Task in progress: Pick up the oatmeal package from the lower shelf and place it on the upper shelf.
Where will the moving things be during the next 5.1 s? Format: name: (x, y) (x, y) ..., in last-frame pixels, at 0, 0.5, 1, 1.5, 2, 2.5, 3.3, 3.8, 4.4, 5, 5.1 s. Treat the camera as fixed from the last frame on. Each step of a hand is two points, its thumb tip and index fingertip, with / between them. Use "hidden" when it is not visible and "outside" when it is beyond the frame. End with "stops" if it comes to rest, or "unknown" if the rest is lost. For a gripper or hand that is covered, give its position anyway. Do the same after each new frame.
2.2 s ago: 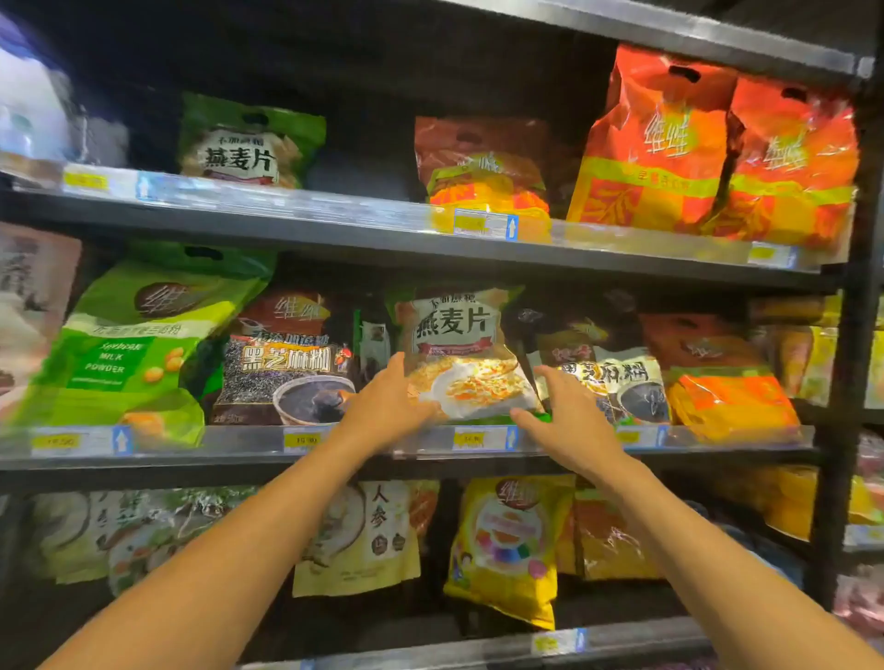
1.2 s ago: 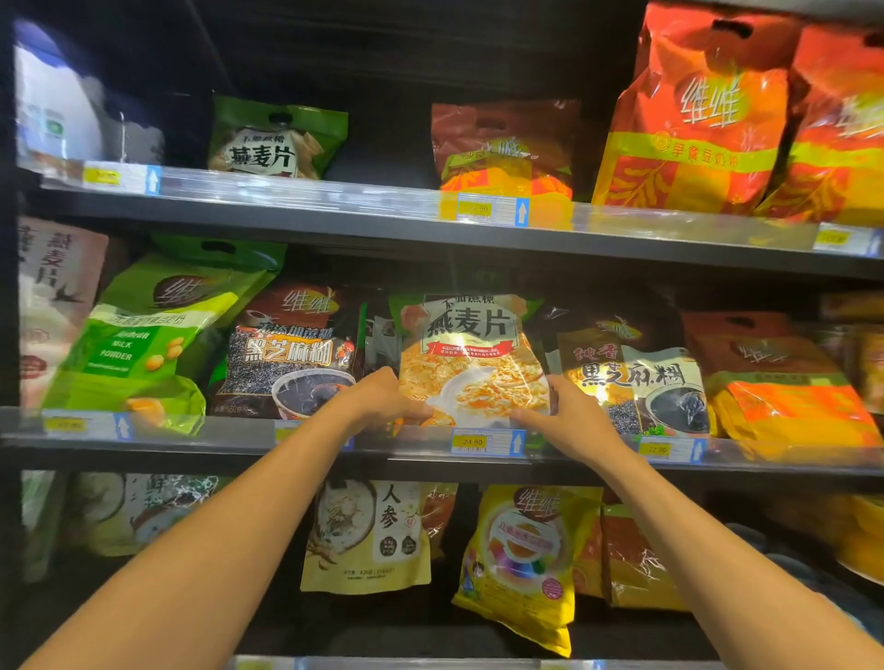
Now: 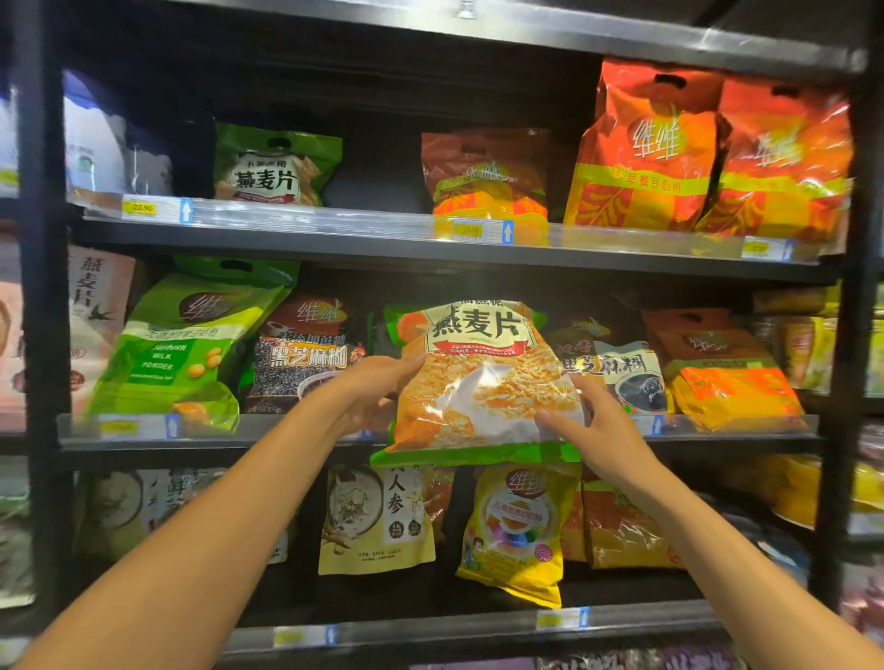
green-edged oatmeal bag: (477, 380) (426, 391) (253, 348) (164, 216) (207, 155) (231, 128) (244, 156) (244, 164) (236, 162) stops
left hand: (426, 355)/(426, 385) (355, 392)/(355, 374) (165, 361)/(167, 315) (74, 197)/(89, 181) (134, 114)/(148, 126) (174, 96)/(181, 121) (209, 152)/(204, 161) (211, 170)/(205, 175) (202, 168)/(190, 173) (175, 181)/(155, 120) (162, 192)/(143, 129)
right hand: (539, 414)/(551, 382) (470, 497)/(486, 433) (262, 451)/(326, 375) (177, 306)/(202, 234) (223, 186)/(238, 168) (252, 144)/(265, 143) (257, 203)/(280, 196) (257, 211)/(286, 207) (248, 201)/(290, 192) (231, 179)/(259, 130) (227, 189)/(251, 133)

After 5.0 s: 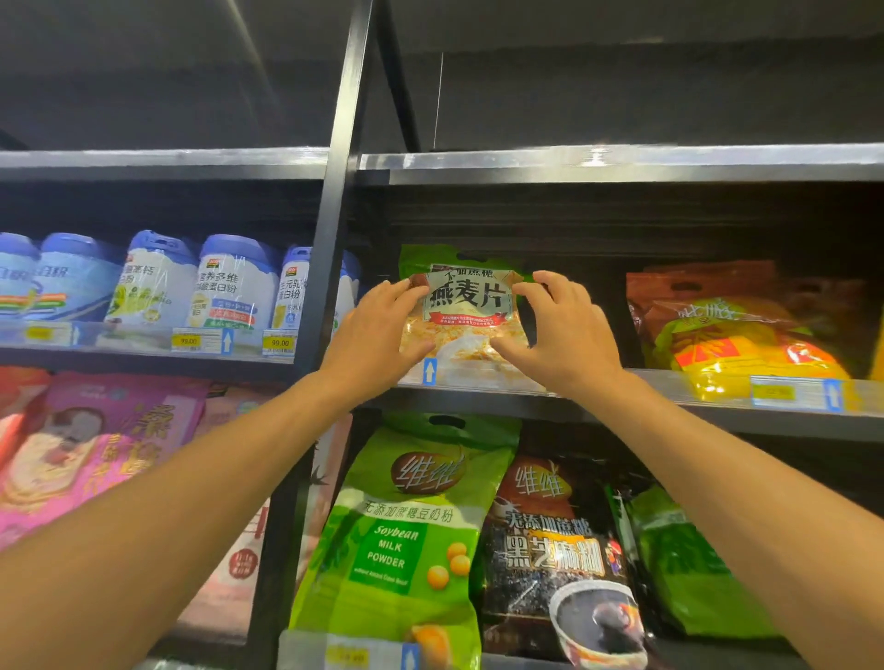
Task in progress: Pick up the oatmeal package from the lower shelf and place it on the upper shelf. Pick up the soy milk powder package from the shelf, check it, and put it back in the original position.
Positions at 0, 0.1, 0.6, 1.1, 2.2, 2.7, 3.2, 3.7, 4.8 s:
green soy milk powder bag: (407, 536) (407, 536) (407, 536) (407, 536) (428, 525) (427, 509) (431, 507) (435, 553) outside
left hand: (435, 344)/(421, 286) (427, 358)/(416, 296) (361, 513)/(354, 420) (357, 634)/(349, 532) (389, 544)/(383, 557) (399, 511)/(383, 523) (387, 490)/(384, 511) (374, 579)/(387, 580) outside
right hand: (490, 340)/(517, 288) (493, 352)/(520, 293) (490, 508)/(521, 416) (468, 637)/(514, 548) (462, 606)/(482, 602) (458, 572)/(473, 533) (483, 550)/(485, 517) (496, 645)/(501, 589) unknown

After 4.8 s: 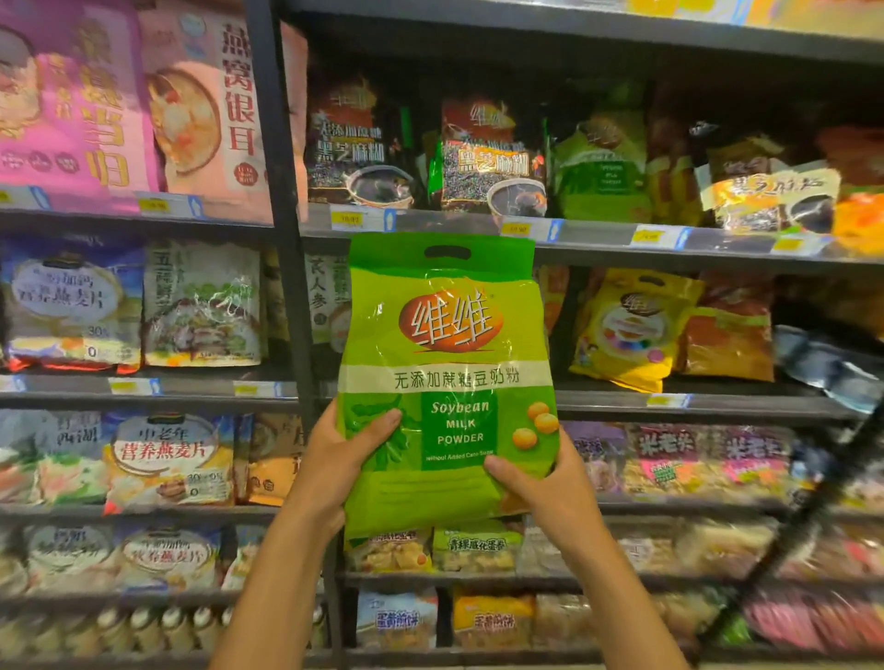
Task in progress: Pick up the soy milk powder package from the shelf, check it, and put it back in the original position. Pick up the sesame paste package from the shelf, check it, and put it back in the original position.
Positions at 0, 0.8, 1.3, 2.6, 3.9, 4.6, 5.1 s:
green soy milk powder bag: (445, 387) (652, 310) (710, 192) (637, 163) stops
left hand: (402, 418)/(383, 392) (618, 333)/(586, 314) (680, 211)/(661, 197) (608, 222)/(578, 191) (588, 211)/(569, 198) (573, 188)/(565, 167) (474, 178)/(418, 147)
right hand: (492, 469)/(516, 418) (687, 384)/(688, 358) (739, 262)/(733, 239) (669, 226)/(678, 191) (665, 199)/(685, 175) (654, 194)/(660, 166) (546, 199)/(565, 171)

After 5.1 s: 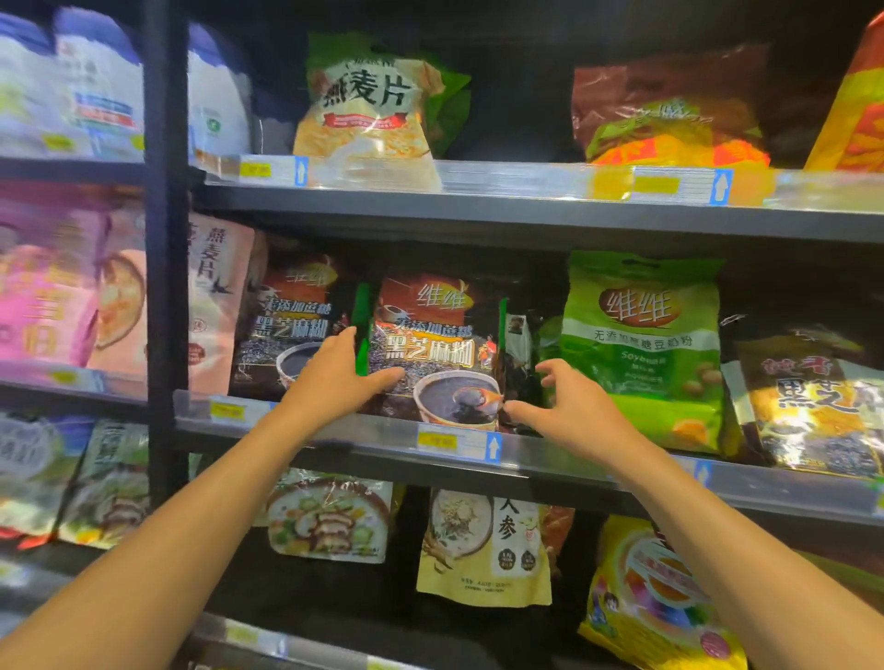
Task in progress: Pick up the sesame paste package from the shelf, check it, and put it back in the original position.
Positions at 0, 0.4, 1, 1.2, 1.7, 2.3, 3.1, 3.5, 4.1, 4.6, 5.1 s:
black and red sesame paste bag with green sides: (435, 351) (433, 351) (439, 342) (441, 332) (447, 341) (400, 363) (331, 328) (344, 330) (337, 329) (334, 327) (343, 326)
left hand: (403, 371)/(353, 331) (404, 360)/(378, 357) (404, 330)/(379, 324) (399, 310)/(377, 304) (380, 321)/(377, 319) (327, 367)/(332, 370) (246, 327)/(233, 292) (232, 352)/(247, 322) (251, 364)/(265, 362) (255, 384)/(262, 401) (249, 378)/(273, 394)
right hand: (496, 403)/(535, 363) (462, 409)/(499, 387) (465, 383)/(492, 362) (472, 365)/(510, 343) (474, 357)/(479, 379) (430, 399)/(444, 392) (322, 338)/(344, 343) (325, 340)/(346, 343) (315, 369)/(328, 369) (289, 385)/(290, 405) (300, 389)/(290, 393)

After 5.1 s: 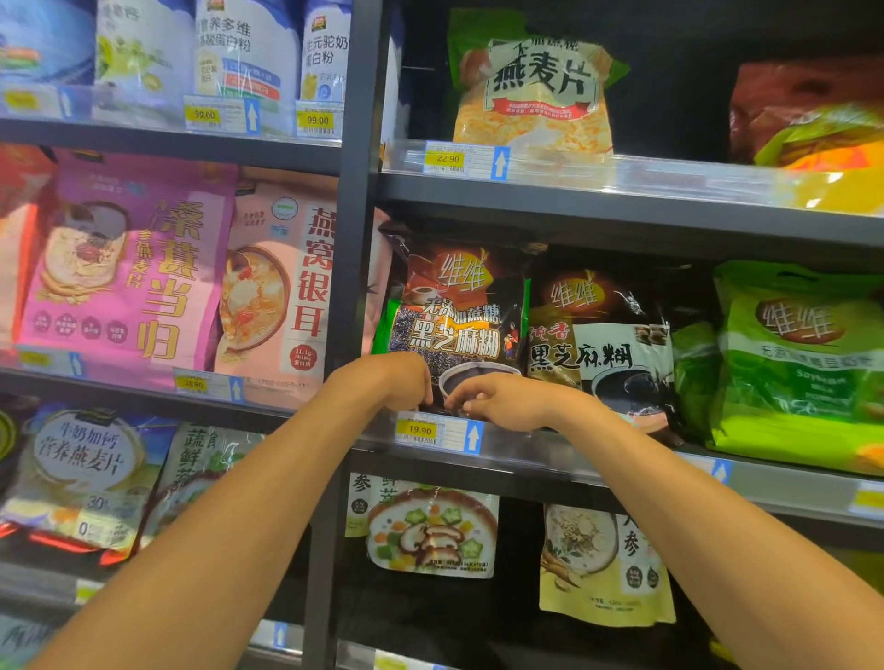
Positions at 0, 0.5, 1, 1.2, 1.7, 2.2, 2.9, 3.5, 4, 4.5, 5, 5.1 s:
black and red sesame paste bag with green sides: (453, 329) (453, 331) (450, 327) (453, 329) (452, 335) (427, 335) stops
left hand: (406, 390)/(426, 407) (426, 395)/(429, 371) (419, 395)/(430, 358) (420, 398)/(431, 360) (452, 393)/(432, 373) (636, 477)/(594, 367) outside outside outside outside outside outside
right hand: (465, 403)/(445, 406) (484, 422)/(482, 388) (475, 406)/(473, 372) (477, 414)/(477, 384) (484, 401)/(477, 397) (684, 476)/(669, 403) outside outside outside outside outside outside

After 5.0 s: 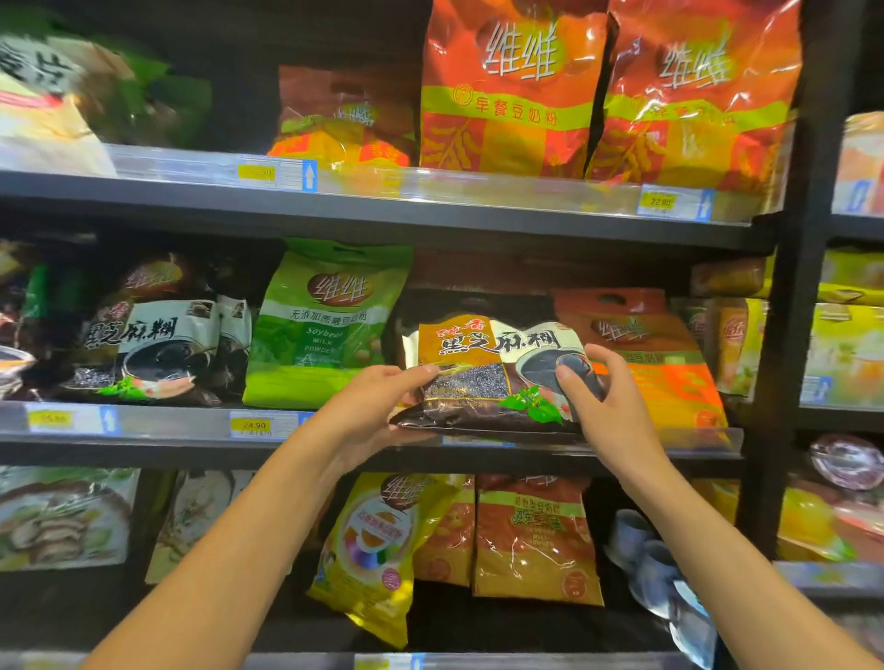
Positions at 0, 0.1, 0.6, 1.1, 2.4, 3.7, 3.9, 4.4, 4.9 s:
dark brown, cream and gold sesame paste bag: (490, 362) (491, 365) (481, 444) (454, 633) outside (70, 371) (102, 358) (139, 325) (158, 335)
left hand: (442, 370)/(439, 381) (446, 379)/(450, 390) (449, 495)/(433, 468) outside outside outside outside (43, 326)/(37, 321) (66, 356)/(50, 322)
right hand: (561, 367)/(582, 343) (565, 381)/(585, 350) (560, 546)/(594, 469) outside outside outside/(56, 415) (33, 381)/(90, 373) (95, 326)/(123, 335) (125, 384)/(135, 357)

